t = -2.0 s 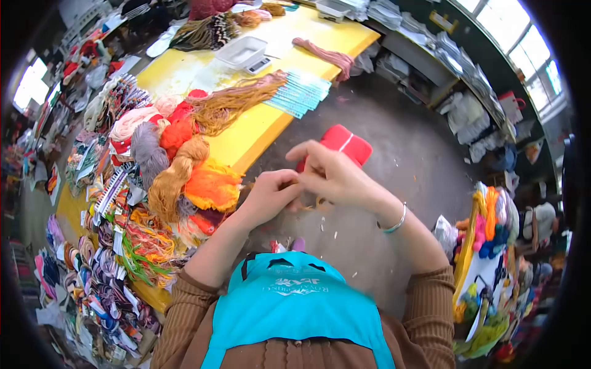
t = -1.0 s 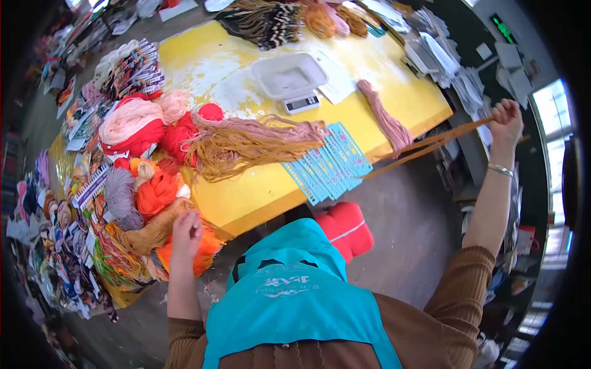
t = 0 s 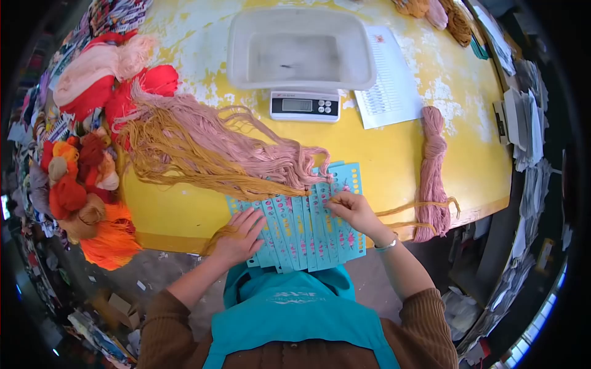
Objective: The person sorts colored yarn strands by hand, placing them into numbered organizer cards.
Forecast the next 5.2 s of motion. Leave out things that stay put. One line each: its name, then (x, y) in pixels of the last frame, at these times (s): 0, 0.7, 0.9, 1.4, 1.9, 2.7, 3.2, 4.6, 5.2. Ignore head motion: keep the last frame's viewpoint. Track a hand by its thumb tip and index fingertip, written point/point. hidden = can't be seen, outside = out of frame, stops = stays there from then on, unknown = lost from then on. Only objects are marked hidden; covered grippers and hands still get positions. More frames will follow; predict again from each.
mustard yarn strands: (397, 212) (398, 249) (408, 255) (402, 238) (395, 220) (393, 218) (393, 218) (391, 215) (237, 210)
mustard yarn strands: (217, 238) (207, 275) (204, 290) (230, 268) (251, 249) (252, 234) (251, 231) (254, 229) (212, 237)
left hand: (261, 242)/(264, 220) (195, 242)/(193, 237) (262, 262)/(262, 253) (323, 219)/(319, 216) (316, 212)/(320, 202) (324, 202)/(324, 195) (320, 193)/(323, 198) (320, 198)/(317, 196) (153, 221)/(160, 236)
right hand: (330, 208)/(331, 210) (335, 233)/(332, 230) (328, 240)/(325, 235) (324, 229)/(321, 221) (334, 188)/(332, 184) (331, 192)/(330, 187) (328, 194)/(329, 188) (323, 197)/(325, 187) (320, 201)/(324, 191)

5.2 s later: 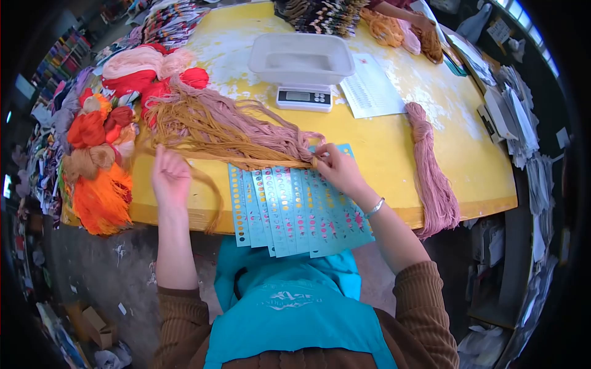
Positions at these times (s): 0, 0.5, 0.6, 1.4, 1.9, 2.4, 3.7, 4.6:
mustard yarn strands: (238, 159) (260, 175) (260, 174) (254, 150) (231, 150) hidden hidden hidden
mustard yarn strands: (208, 184) (215, 185) (216, 184) (220, 190) (165, 180) (181, 196) (406, 187) (403, 184)
left hand: (160, 148)/(160, 161) (285, 174)/(280, 168) (285, 168)/(280, 165) (236, 148)/(232, 152) (139, 141)/(130, 148) (177, 114)/(207, 107) (335, 174)/(334, 142) (328, 163)/(329, 162)
right hand: (316, 162)/(321, 157) (319, 167)/(320, 161) (321, 166)/(321, 161) (318, 170)/(321, 155) (316, 171)/(319, 150) (192, 181)/(191, 112) (333, 186)/(339, 134) (342, 160)/(342, 158)

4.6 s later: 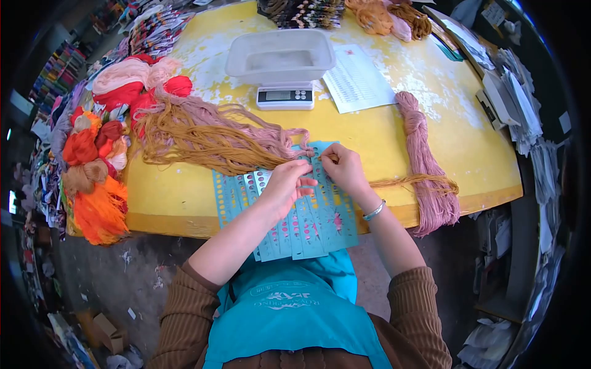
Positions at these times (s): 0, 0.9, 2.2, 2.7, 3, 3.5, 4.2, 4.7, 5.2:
mustard yarn strands: (392, 182) (392, 182) (393, 178) (247, 166) (255, 165) (247, 167) (212, 157) (185, 148) hidden
tan-orange yarn skein: (85, 176) (85, 176) (85, 176) (85, 176) (85, 176) (85, 176) (85, 176) (85, 176) (67, 190)
left hand: (306, 164)/(310, 162) (309, 162)/(311, 165) (318, 158)/(318, 162) (199, 152)/(201, 162) (238, 157)/(242, 160) (202, 148)/(208, 161) (132, 140)/(129, 156) (128, 129)/(128, 123) (63, 187)/(59, 186)
right hand: (324, 159)/(325, 157) (322, 160)/(325, 157) (318, 152)/(323, 150) (319, 165)/(322, 156) (319, 168)/(318, 160) (324, 162)/(325, 159) (312, 166)/(318, 155) (310, 164)/(314, 157) (309, 165)/(312, 157)

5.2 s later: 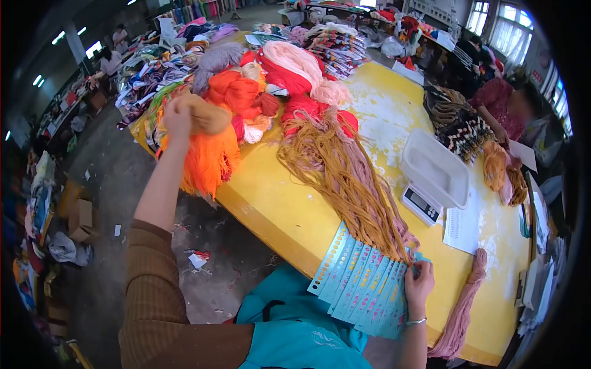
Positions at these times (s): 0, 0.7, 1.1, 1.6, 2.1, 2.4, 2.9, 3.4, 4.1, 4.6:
tan-orange yarn skein: (199, 115) (185, 222) (262, 226) (275, 249) (265, 254) (237, 255) (245, 275) (244, 289) (252, 278) (192, 281)
left hand: (186, 104)/(181, 97) (154, 193)/(166, 181) (235, 229)/(251, 224) (254, 248)/(267, 222) (252, 250)/(258, 239) (210, 241)/(228, 219) (209, 290)/(224, 265) (253, 298)/(257, 283) (215, 310)/(240, 288) (125, 276)/(139, 233)
right hand: (412, 269)/(418, 266) (393, 266)/(397, 259) (272, 259)/(271, 234) (275, 257)/(287, 229) (285, 268)/(286, 245) (275, 288)/(283, 276) (276, 267)/(278, 254) (261, 310)/(260, 272) (290, 271)/(274, 255) (249, 265)/(249, 234)

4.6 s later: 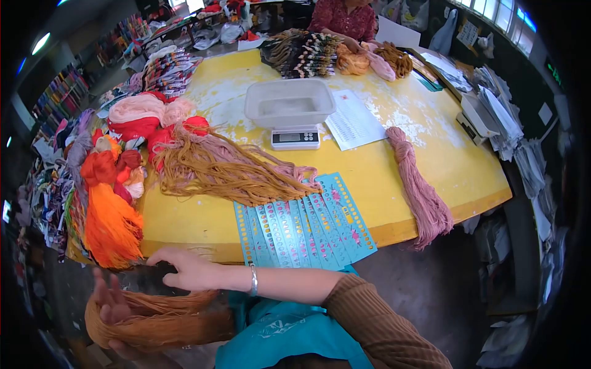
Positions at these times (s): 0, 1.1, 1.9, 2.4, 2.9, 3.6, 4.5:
tan-orange yarn skein: (148, 321) (184, 262) (200, 257) (201, 256) (203, 256) (202, 255) (206, 258)
left hand: (101, 338)/(90, 303) (171, 247)/(196, 231) (216, 249)/(212, 231) (217, 249)/(213, 231) (219, 249)/(215, 232) (214, 252)/(217, 239) (205, 250)/(220, 237)
right hand: (163, 280)/(151, 259) (199, 256)/(198, 253) (228, 245)/(227, 247) (230, 246)/(228, 249) (234, 244)/(234, 247) (240, 233)/(237, 235) (230, 249)/(230, 248)

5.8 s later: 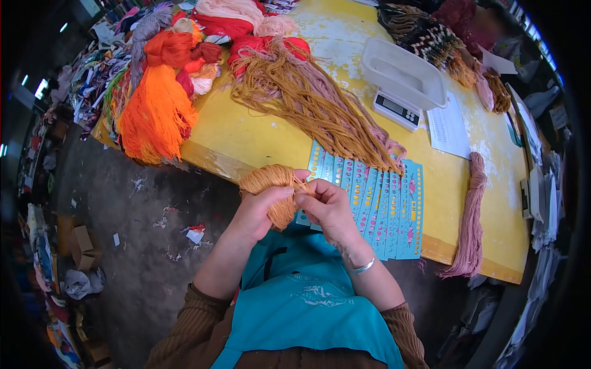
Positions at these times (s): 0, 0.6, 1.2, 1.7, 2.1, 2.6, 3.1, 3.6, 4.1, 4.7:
tan-orange yarn skein: (274, 189) (274, 190) (273, 190) (271, 187) (269, 186) (262, 186) (194, 201) (134, 205) (262, 165) (275, 161)
thin tan-orange yarn strands: hidden hidden hidden hidden (304, 181) (299, 182) (331, 161) (472, 182) (392, 172) (395, 174)
left hand: (287, 189)/(301, 174) (289, 188)/(305, 175) (288, 187)/(302, 174) (294, 197)/(299, 172) (283, 195)/(294, 174) (285, 190)/(290, 170) (127, 179)/(127, 188) (113, 183)/(127, 155) (301, 165)/(306, 154) (307, 138)/(311, 142)
right hand: (299, 196)/(300, 197) (298, 197)/(300, 197) (304, 193)/(308, 197) (303, 193)/(307, 198) (310, 189)/(310, 192) (301, 192)/(301, 191) (438, 114)/(439, 126) (516, 129)/(513, 120) (309, 170)/(304, 140) (324, 138)/(325, 138)

